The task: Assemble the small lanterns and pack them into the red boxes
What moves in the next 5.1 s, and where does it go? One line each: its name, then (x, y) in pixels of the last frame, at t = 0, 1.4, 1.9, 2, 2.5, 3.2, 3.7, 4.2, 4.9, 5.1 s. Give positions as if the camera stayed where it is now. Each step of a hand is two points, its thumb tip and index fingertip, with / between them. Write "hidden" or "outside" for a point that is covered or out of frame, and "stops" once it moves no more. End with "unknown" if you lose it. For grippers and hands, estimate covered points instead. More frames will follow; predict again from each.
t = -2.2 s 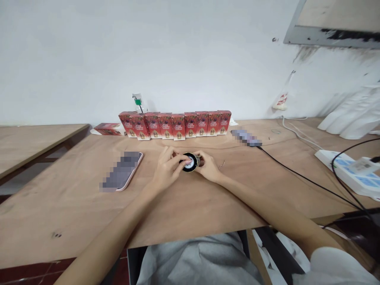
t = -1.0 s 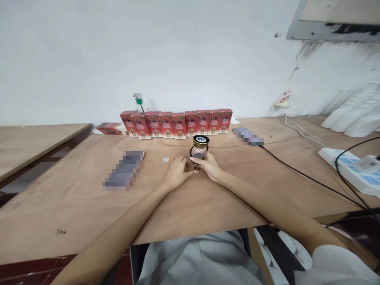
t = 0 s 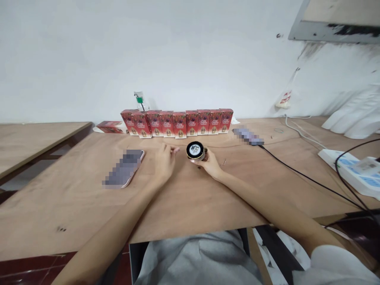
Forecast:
small black and gold lantern: (197, 151) (197, 156) (194, 159) (194, 160) (197, 153) (202, 147) (201, 148) (196, 156) (197, 151) (197, 152)
left hand: (178, 149)/(177, 152) (188, 158)/(189, 157) (187, 157)/(188, 156) (188, 158)/(188, 157) (184, 152)/(179, 151) (201, 168)/(197, 166) (193, 157)/(192, 159) (191, 155)/(192, 154) (183, 158)/(175, 157) (184, 171)/(171, 169)
right hand: (191, 161)/(196, 151) (200, 159)/(198, 151) (196, 163)/(194, 154) (195, 163)/(194, 154) (193, 159)/(198, 150) (196, 155)/(202, 146) (196, 156)/(201, 148) (192, 163)/(196, 154) (193, 161)/(197, 150) (192, 161)/(197, 151)

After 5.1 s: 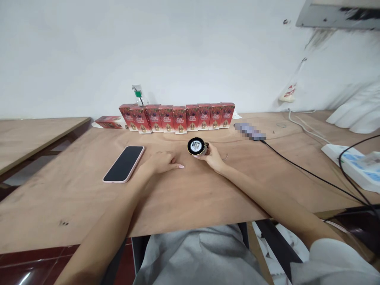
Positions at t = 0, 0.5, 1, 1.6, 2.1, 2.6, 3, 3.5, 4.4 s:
small black and gold lantern: (198, 147) (197, 148) (197, 148) (192, 151) (174, 143) (176, 146) (182, 151) (185, 154) (164, 138)
silver button battery: hidden hidden hidden hidden hidden hidden (179, 191) (192, 151) hidden
left hand: (184, 167)/(172, 164) (176, 160)/(175, 163) (174, 162)/(173, 164) (194, 163)/(191, 144) (185, 146)/(177, 137) (183, 149)/(178, 140) (185, 153)/(182, 149) (189, 158)/(188, 150) (170, 142)/(163, 136)
right hand: (193, 157)/(197, 146) (192, 156)/(197, 146) (193, 157)/(197, 146) (188, 162)/(191, 150) (177, 186)/(173, 173) (172, 241)/(169, 236) (185, 196)/(170, 200) (196, 155)/(193, 153) (195, 154)/(193, 150)

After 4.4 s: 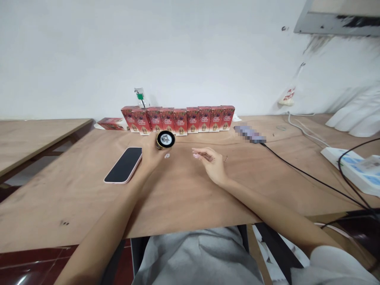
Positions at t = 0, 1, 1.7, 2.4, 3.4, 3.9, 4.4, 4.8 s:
small black and gold lantern: (165, 140) (187, 156) (190, 160) (186, 153) (165, 140) (178, 147) stops
left hand: (170, 144)/(164, 138) (193, 162)/(191, 153) (194, 164)/(193, 156) (188, 156)/(188, 147) (171, 145)/(158, 129) (178, 152)/(173, 137) (177, 153)/(175, 139) (179, 153)/(176, 141)
right hand: (195, 155)/(193, 152) (195, 156)/(196, 157) (193, 157)/(193, 158) (197, 152)/(199, 149) (178, 167)/(171, 168) (186, 174)/(190, 170) (187, 173)/(190, 167) (191, 169)/(192, 165)

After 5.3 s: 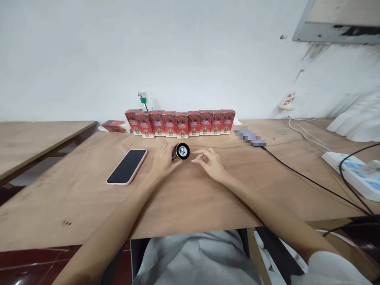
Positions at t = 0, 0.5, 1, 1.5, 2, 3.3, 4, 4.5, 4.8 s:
small black and gold lantern: (181, 152) (187, 156) (189, 158) (189, 157) (189, 157) (192, 164) stops
left hand: (182, 157)/(179, 145) (189, 162)/(187, 149) (191, 163)/(190, 151) (191, 161)/(189, 150) (191, 161)/(189, 150) (194, 166)/(194, 155) (195, 167)/(198, 155) (193, 164)/(198, 154) (190, 163)/(197, 154)
right hand: (193, 161)/(192, 157) (199, 157)/(193, 153) (197, 160)/(192, 162) (198, 160)/(191, 161) (197, 160)/(194, 161) (192, 169)/(194, 154) (194, 165)/(190, 151) (192, 170)/(190, 150) (192, 169)/(189, 149)

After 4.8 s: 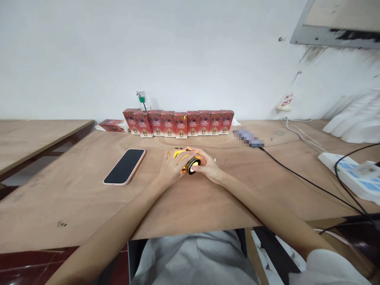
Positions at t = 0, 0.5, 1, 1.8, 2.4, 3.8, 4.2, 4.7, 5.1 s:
small black and gold lantern: (191, 165) (188, 160) (189, 161) (189, 161) (189, 161) (190, 161) (189, 161) (177, 151) (175, 150)
left hand: (189, 163)/(195, 154) (183, 160)/(191, 149) (184, 160)/(191, 150) (184, 160)/(191, 151) (183, 160)/(192, 151) (183, 161)/(191, 151) (184, 162)/(191, 151) (176, 154)/(176, 145) (175, 153)/(172, 145)
right hand: (191, 169)/(188, 149) (213, 158)/(216, 155) (215, 162)/(215, 159) (212, 160)/(213, 159) (212, 158)/(214, 158) (211, 155)/(214, 155) (202, 158)/(202, 152) (176, 220)/(166, 195) (163, 244)/(156, 233)

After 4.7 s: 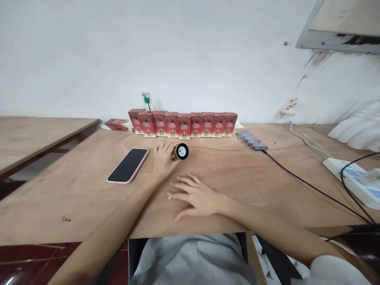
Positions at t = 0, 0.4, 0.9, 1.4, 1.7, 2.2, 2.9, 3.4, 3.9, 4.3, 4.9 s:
small black and gold lantern: (180, 152) (178, 151) (185, 158) (190, 161) (190, 162) (190, 163) (190, 161) (189, 163) (190, 165) (191, 166) (188, 158)
small white battery cover: hidden hidden (200, 149) (195, 161) (194, 162) (194, 163) (194, 161) (193, 164) (194, 166) hidden hidden
left hand: (179, 155)/(179, 146) (177, 154)/(176, 146) (184, 159)/(186, 151) (189, 163)/(192, 154) (190, 164)/(192, 154) (190, 163)/(193, 155) (189, 162)/(192, 153) (187, 163)/(193, 154) (188, 164)/(194, 156) (190, 166)/(195, 158) (186, 159)/(188, 149)
right hand: (177, 221)/(168, 195) (164, 243)/(157, 232) (207, 157)/(197, 149) (200, 161)/(195, 163) (200, 162)/(194, 163) (198, 162)/(194, 165) (200, 162)/(194, 159) (198, 163)/(194, 163) (196, 166)/(194, 160) (196, 167)/(195, 162) (200, 155)/(206, 152)

